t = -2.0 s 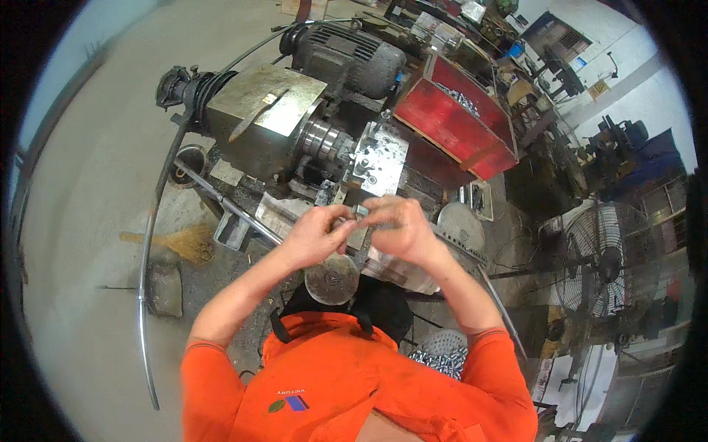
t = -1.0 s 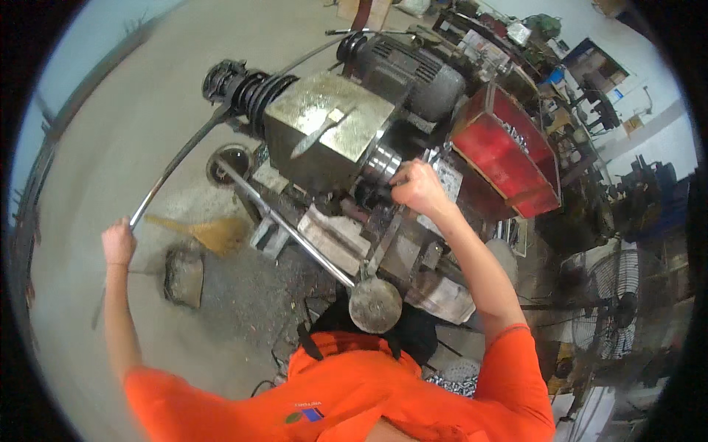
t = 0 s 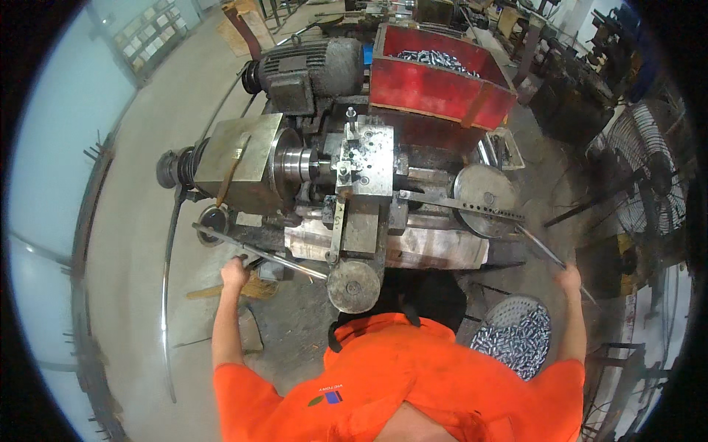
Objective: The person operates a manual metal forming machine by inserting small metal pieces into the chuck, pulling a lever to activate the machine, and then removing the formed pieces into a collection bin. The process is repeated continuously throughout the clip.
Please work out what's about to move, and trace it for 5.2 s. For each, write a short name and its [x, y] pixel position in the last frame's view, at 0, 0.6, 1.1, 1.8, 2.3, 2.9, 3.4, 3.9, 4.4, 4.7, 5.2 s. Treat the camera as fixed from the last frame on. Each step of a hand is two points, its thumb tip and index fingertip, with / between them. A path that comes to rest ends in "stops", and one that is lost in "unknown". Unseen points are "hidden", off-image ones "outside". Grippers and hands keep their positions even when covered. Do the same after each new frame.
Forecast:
long curved steel lever: [166, 271] [166, 271] [166, 271] [166, 271] [166, 271] [166, 271] [186, 284] [191, 281] [184, 251] [176, 254] [170, 253]
steel feed lever with large disc: [556, 261] [503, 315] [514, 306] [565, 275] stops
left hand: [252, 266]/[244, 257] [229, 235]/[228, 236] [226, 237]/[229, 240] [264, 265]/[251, 264] [272, 271]/[260, 269] [155, 284]/[153, 289] [200, 301]/[194, 312] [208, 306]/[200, 304] [189, 269]/[191, 266] [179, 270]/[182, 269] [176, 272]/[179, 271]
right hand: [562, 274]/[565, 263] [494, 345]/[489, 336] [506, 337]/[507, 332] [518, 298]/[535, 277] [495, 279]/[496, 264] [319, 181]/[321, 171] [322, 185]/[323, 177] [419, 76]/[414, 50] [531, 293]/[534, 286] [503, 332]/[504, 330] [499, 337]/[497, 328]

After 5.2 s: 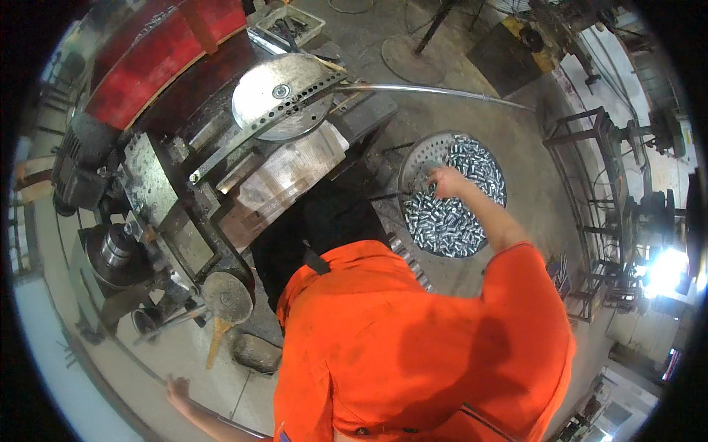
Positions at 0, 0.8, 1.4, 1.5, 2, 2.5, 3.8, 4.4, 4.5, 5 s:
long curved steel lever: [149, 371] [174, 412] [174, 412] [174, 412] [174, 412] [169, 397] [167, 404] stops
steel feed lever with large disc: [442, 92] [442, 92] [442, 92] [442, 92] [442, 92] hidden [441, 85] [408, 179] [401, 181] [429, 135]
small metal piece: [431, 185] [238, 217] [185, 266] [169, 274] [131, 218] [133, 222] stops
left hand: [166, 377]/[168, 372] [188, 246]/[201, 240] [193, 260]/[203, 266] [178, 269]/[188, 270] [185, 398]/[178, 396] [202, 382]/[199, 385] [190, 326]/[185, 325] [155, 317]/[155, 316] [155, 318]/[156, 317] [158, 318]/[162, 318]
right hand: [440, 193]/[431, 185] [284, 228]/[250, 222] [221, 277]/[200, 277] [203, 282]/[184, 284] [143, 222]/[143, 216] [147, 226]/[143, 221] [459, 104]/[456, 86] [422, 213]/[413, 208] [418, 219]/[408, 213] [451, 153]/[453, 144]

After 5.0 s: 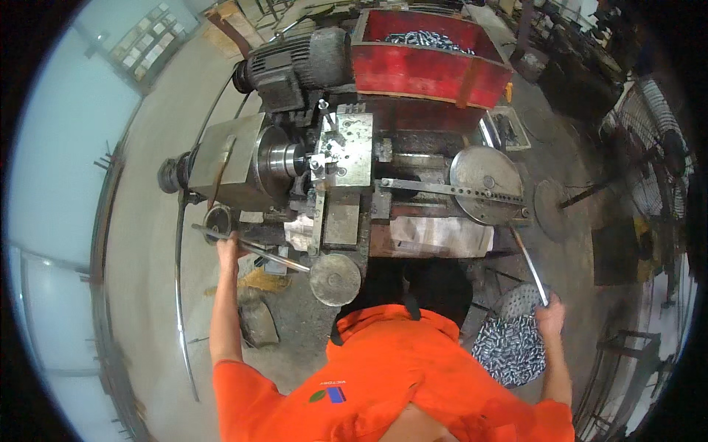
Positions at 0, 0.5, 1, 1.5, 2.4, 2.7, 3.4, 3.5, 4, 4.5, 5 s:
long curved steel lever: [178, 287] [178, 287] [178, 287] [178, 287] [170, 277] [196, 286] [188, 259] [189, 252] [188, 249] [178, 252] [192, 256]
steel feed lever with large disc: [538, 283] [565, 248] [572, 253] stops
small metal piece: hidden hidden hidden hidden hidden hidden hidden hidden hidden [497, 327] [513, 305]
left hand: [236, 230]/[238, 233] [243, 255]/[237, 256] [280, 262]/[270, 261] [234, 263]/[234, 258] [175, 290]/[172, 293] [205, 296]/[200, 301] [201, 276]/[200, 271] [197, 275]/[197, 271] [190, 271]/[192, 271] [184, 276]/[187, 274] [194, 276]/[185, 261]
right hand: [541, 306]/[547, 301] [553, 266]/[574, 243] [559, 267]/[578, 247] [426, 161]/[414, 132] [307, 163]/[309, 158] [305, 166]/[307, 160] [472, 100]/[464, 74] [525, 157]/[521, 135] [505, 319]/[503, 318] [496, 332]/[498, 331] [511, 315]/[510, 299]

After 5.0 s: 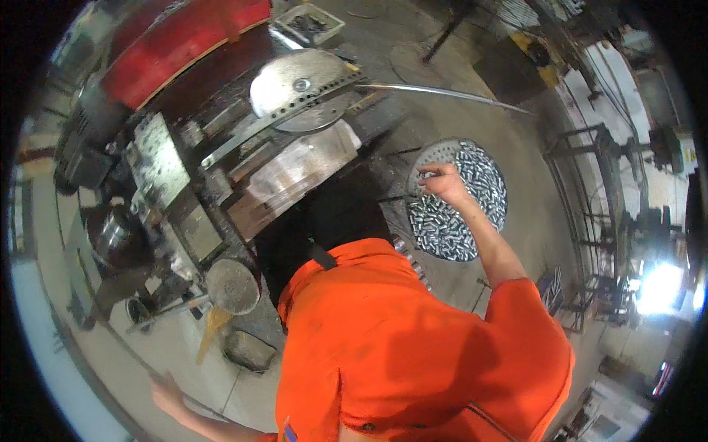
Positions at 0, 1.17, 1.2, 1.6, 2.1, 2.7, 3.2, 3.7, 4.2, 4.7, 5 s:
long curved steel lever: [144, 365] [159, 404] [159, 404] [159, 404] [168, 380] [154, 385] [167, 396] stops
steel feed lever with large disc: [446, 93] [446, 93] [446, 93] [446, 93] [446, 93] [446, 93] [446, 93] [446, 93] [433, 155] [398, 176] [434, 146]
small metal piece: [425, 176] [191, 263] [188, 267] [147, 200] [136, 204] [143, 197] [133, 211] stops
left hand: [164, 375]/[148, 371] [192, 265]/[205, 273] [186, 268]/[200, 276] [145, 345]/[135, 337] [205, 386]/[198, 390] [176, 404]/[175, 403] [210, 297]/[203, 298] [194, 323]/[189, 322] [149, 310]/[152, 308] stops
right hand: [430, 185]/[419, 172] [234, 271]/[208, 269] [228, 272]/[204, 271] [155, 202]/[148, 200] [146, 208]/[145, 204] [153, 203]/[152, 200] [237, 151]/[215, 142] [444, 108]/[440, 91] [444, 177]/[439, 167] [414, 214]/[400, 203] [446, 165]/[444, 147]

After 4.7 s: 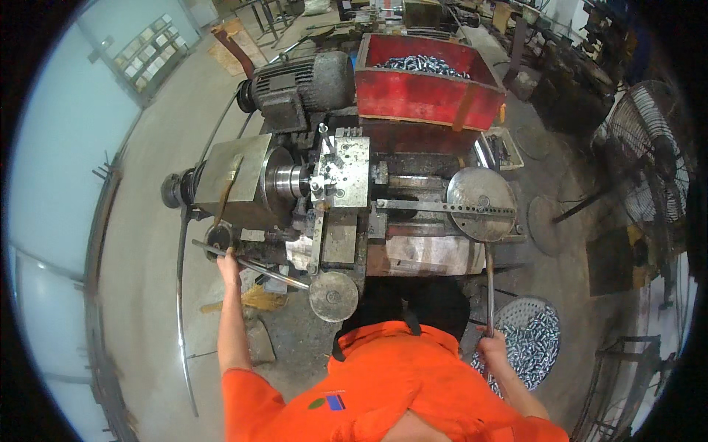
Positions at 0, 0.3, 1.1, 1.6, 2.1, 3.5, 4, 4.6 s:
steel feed lever with large disc: [491, 309] [528, 303] [564, 267] [562, 275] stops
left hand: [231, 247]/[233, 248] [230, 250]/[232, 251] [279, 279]/[269, 282] [278, 293]/[270, 287] [161, 299]/[161, 300] [283, 254]/[282, 256] [275, 250]/[274, 247] [286, 256]/[285, 253]
right hand: [482, 344]/[477, 330] [526, 322]/[534, 308] [549, 269]/[565, 255] [525, 246]/[534, 224] [304, 198]/[305, 188] [522, 316]/[524, 313] [503, 346]/[506, 339] [506, 330]/[510, 327]

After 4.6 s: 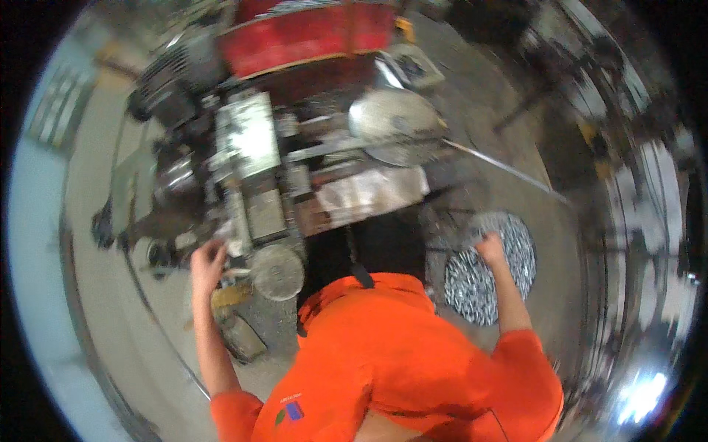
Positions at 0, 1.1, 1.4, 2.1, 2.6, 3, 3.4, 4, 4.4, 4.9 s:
long curved steel lever: [155, 320] [155, 320] [155, 320] [155, 320] [155, 320] [170, 339] [161, 339] [155, 337] stops
steel cross-slide lever with disc: [227, 273] [227, 273] [227, 273] [227, 273] [227, 273] [227, 273] [227, 273] [227, 273] [227, 273] [146, 288]
steel feed lever with large disc: [511, 170] [511, 170] [511, 170] [511, 170] [511, 170] [511, 170] [511, 170] [511, 170] [506, 168] [502, 188]
small metal piece: hidden [475, 243] [410, 209] [272, 219] [211, 171] [209, 164] [213, 161] [207, 165] stops
left hand: [222, 247]/[221, 245] [223, 245]/[224, 245] [250, 230]/[250, 220] [282, 221]/[280, 202] [162, 272]/[150, 254] [191, 359]/[181, 355] [174, 366]/[171, 366] [197, 293]/[194, 293] [218, 281]/[211, 278] [165, 263]/[174, 267]
right hand: [474, 244]/[478, 240] [477, 239]/[477, 236] [434, 234]/[413, 215] [315, 246]/[290, 235] [224, 181]/[220, 173] [219, 170]/[215, 168] [220, 171]/[224, 162] [263, 164]/[224, 144] [472, 156]/[462, 131] [516, 210]/[519, 197]

